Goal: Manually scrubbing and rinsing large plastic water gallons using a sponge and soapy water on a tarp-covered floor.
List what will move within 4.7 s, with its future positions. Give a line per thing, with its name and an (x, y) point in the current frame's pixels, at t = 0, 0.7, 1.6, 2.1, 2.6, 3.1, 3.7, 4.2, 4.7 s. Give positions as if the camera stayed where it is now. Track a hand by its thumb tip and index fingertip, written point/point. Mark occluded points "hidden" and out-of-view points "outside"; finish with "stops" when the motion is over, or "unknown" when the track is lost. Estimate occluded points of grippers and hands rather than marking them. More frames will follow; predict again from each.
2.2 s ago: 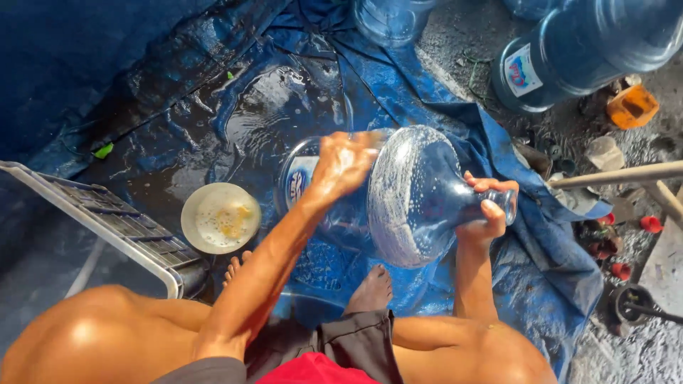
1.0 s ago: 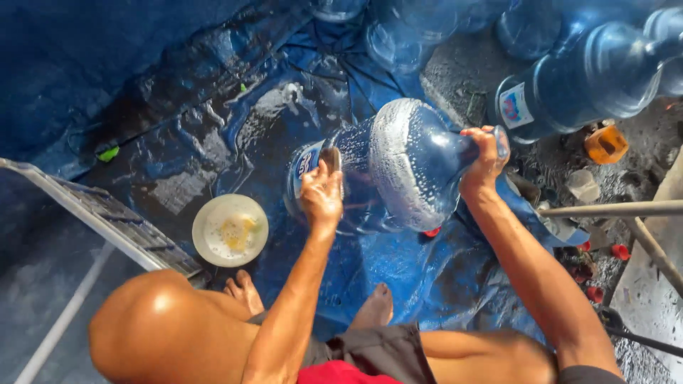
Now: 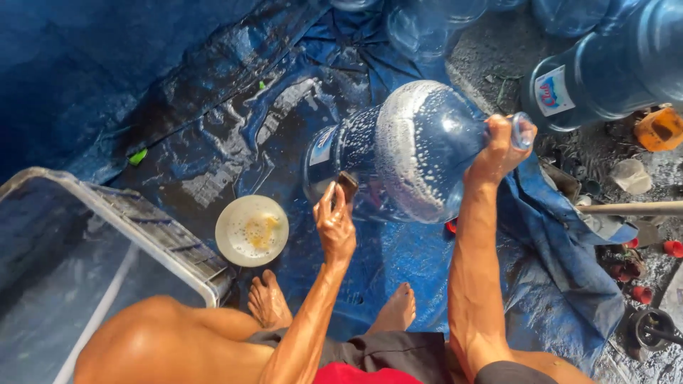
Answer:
soapy blue plastic water gallon jug: (401, 156) (402, 163) (404, 181) (412, 188) (410, 193) (417, 197) (421, 209) (427, 193) (422, 212)
small hand scrub brush: (345, 187) (333, 182) (340, 202) (354, 208) (347, 178) (362, 229) (352, 186) (365, 221) (368, 212)
left hand: (356, 204)/(349, 184) (343, 197)/(332, 179) (353, 205)/(331, 183) (365, 211)/(345, 183) (361, 188)/(340, 157) (369, 225)/(351, 195) (362, 197)/(348, 163) (373, 220)/(355, 188) (376, 216)/(360, 181)
right hand: (496, 111)/(506, 119) (505, 127)/(516, 133) (523, 158)/(530, 154) (528, 171)/(538, 172) (526, 174)/(536, 170) (536, 174)/(538, 179) (542, 199)/(540, 190) (550, 197)/(557, 187) (545, 202)/(546, 198)

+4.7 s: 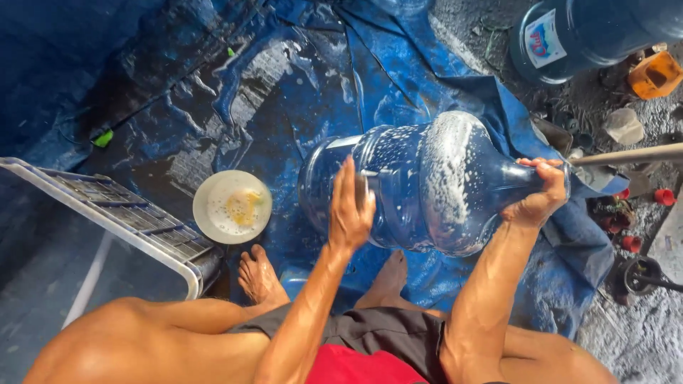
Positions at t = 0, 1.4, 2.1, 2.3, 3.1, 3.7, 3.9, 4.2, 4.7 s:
soapy blue plastic water gallon jug: (418, 186) (394, 137) (406, 132) (400, 118) (418, 157) (415, 172) (413, 169) (419, 172) (418, 173)
small hand scrub brush: (362, 190) (344, 145) (371, 143) (383, 191) (228, 183) (226, 199) (330, 188) (329, 187) (336, 206)
left hand: (370, 194)/(351, 157) (360, 157)/(331, 125) (387, 155)/(354, 126) (395, 185)/(361, 162) (242, 182)/(222, 179) (245, 200)/(225, 180) (333, 195)/(318, 165) (338, 189)/(324, 160) (346, 206)/(326, 183)
right hand: (547, 169)/(548, 165) (499, 116)/(512, 116) (534, 109)/(533, 116) (519, 86)/(527, 98) (556, 150)/(548, 147) (546, 167)/(549, 160) (547, 165)/(543, 164) (552, 159)/(555, 155) (548, 169)/(553, 158)

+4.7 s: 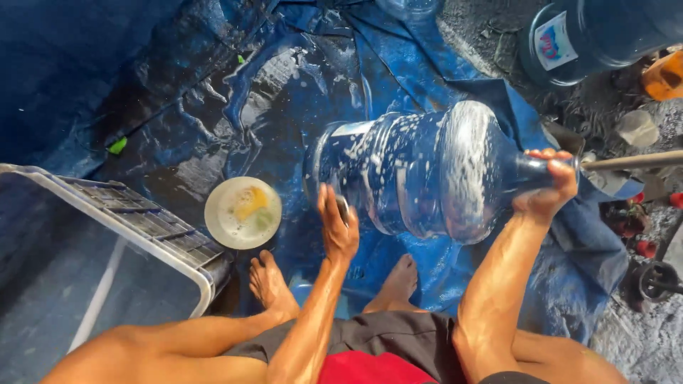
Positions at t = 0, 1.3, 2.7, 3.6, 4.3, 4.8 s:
soapy blue plastic water gallon jug: (425, 173) (423, 190) (434, 165) (493, 191) (473, 190) (480, 190)
small hand scrub brush: (343, 208) (344, 170) (352, 206) hidden hidden (357, 165)
left hand: (353, 207)/(332, 185) (345, 175)/(331, 149) (365, 210)/(345, 183) unknown
right hand: (558, 166)/(563, 154) (551, 171)/(556, 153) (560, 144)/(577, 149) (585, 180)/(603, 173) (575, 175)/(587, 173) (589, 171)/(606, 165)

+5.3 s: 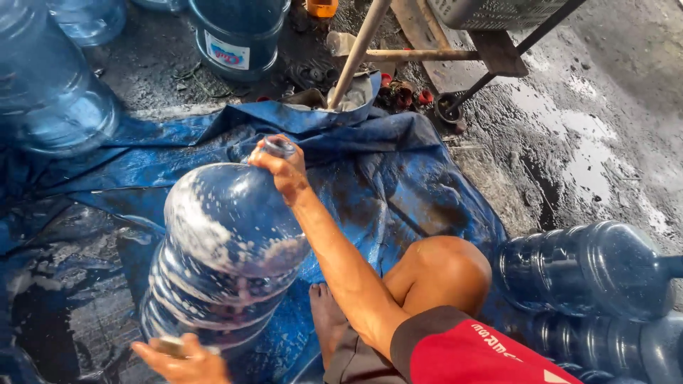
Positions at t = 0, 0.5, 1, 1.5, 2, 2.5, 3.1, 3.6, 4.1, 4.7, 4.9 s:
soapy blue plastic water gallon jug: (226, 256) (231, 252) (237, 257) (230, 253) (222, 259) (218, 247) (225, 257) (229, 252) (229, 243) (221, 247) (231, 239)
small hand scrub brush: (177, 347) (174, 361) (212, 373) (192, 363) (222, 358) (212, 359) (221, 358) (194, 366) (209, 357) (177, 369) (195, 365)
left hand: (186, 337)/(137, 346) (179, 350)/(140, 363) (212, 360)/(179, 379) (180, 357)/(157, 362) (192, 364)/(187, 365) (187, 364)/(183, 366) (203, 372)/(193, 369) (182, 369)/(172, 380) (177, 371)/(172, 370) (182, 347)/(152, 370) (187, 353)/(163, 366)
right hand: (257, 160)/(262, 147) (279, 158)/(280, 155) (284, 162)/(283, 154) (287, 165)/(293, 153) (295, 186)/(287, 166) (263, 158)/(270, 152) (282, 175)/(278, 162) (284, 167)/(278, 154) (296, 167)/(286, 158) (276, 148)/(270, 146) (274, 148)/(273, 148)

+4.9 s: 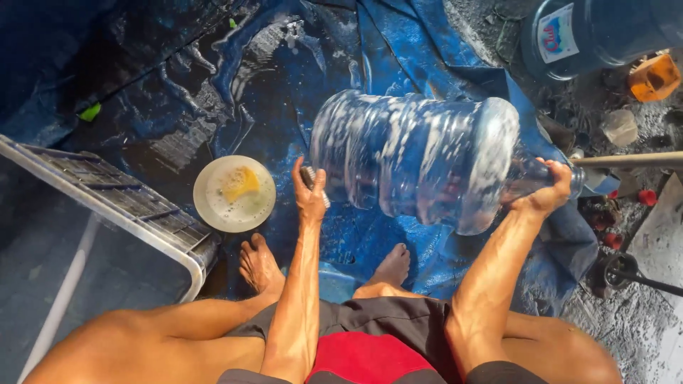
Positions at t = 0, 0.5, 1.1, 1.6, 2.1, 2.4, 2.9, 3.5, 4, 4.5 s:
soapy blue plastic water gallon jug: (429, 160) (425, 168) (427, 177) (428, 191) (433, 182) (433, 176) (429, 165) (434, 161) (442, 156) (441, 163)
small hand scrub brush: (314, 185) (304, 183) (309, 200) (305, 174) (329, 162) (327, 155) (342, 133) (358, 125) (375, 114) (381, 106)
left hand: (322, 174)/(302, 159) (311, 171)/(293, 159) (305, 171)/(317, 176) (298, 156)/(312, 148) (335, 163)/(321, 139) (328, 149)/(315, 134) (348, 135)/(332, 114) (362, 129)/(351, 108) (382, 123)/(369, 86) (386, 110)/(377, 91)
right hand: (560, 166)/(559, 164) (561, 184)/(568, 166) (552, 168)/(563, 176) (553, 185)/(566, 184) (553, 168)/(575, 168) (555, 151)/(573, 143) (551, 146)/(568, 143) (551, 143)/(574, 133) (563, 151)/(585, 141) (547, 154)/(572, 143)

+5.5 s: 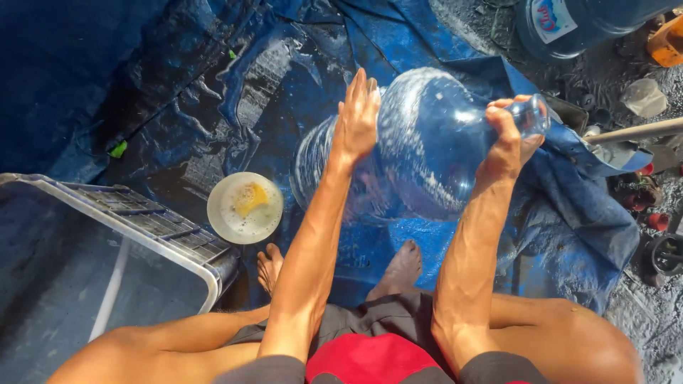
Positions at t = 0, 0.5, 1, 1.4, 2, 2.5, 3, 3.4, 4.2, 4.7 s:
soapy blue plastic water gallon jug: (401, 149) (394, 137) (386, 166) (391, 161) (412, 137) (408, 147) (414, 167) (416, 158) (401, 160) (400, 148)
small hand scrub brush: (372, 96) (364, 163) (380, 90) (357, 107) (352, 161) (341, 144) (346, 147) (327, 176) (333, 130) (325, 185)
left hand: (375, 94)/(363, 72) (376, 175)/(344, 141) (380, 84)/(381, 69) (356, 104)/(359, 90) (357, 170)/(336, 146) (348, 154)/(332, 125) (354, 163)/(342, 137) (336, 184)/(325, 164) (337, 141)/(334, 120) (333, 194)/(319, 176)
right hand: (486, 109)/(513, 101) (488, 136)/(529, 106) (485, 139)/(506, 121) (499, 127)/(518, 115) (537, 123)/(545, 119) (534, 133)/(544, 123) (552, 149)/(551, 145) (563, 156)/(558, 153) (532, 155)/(539, 135) (525, 162)/(533, 139)

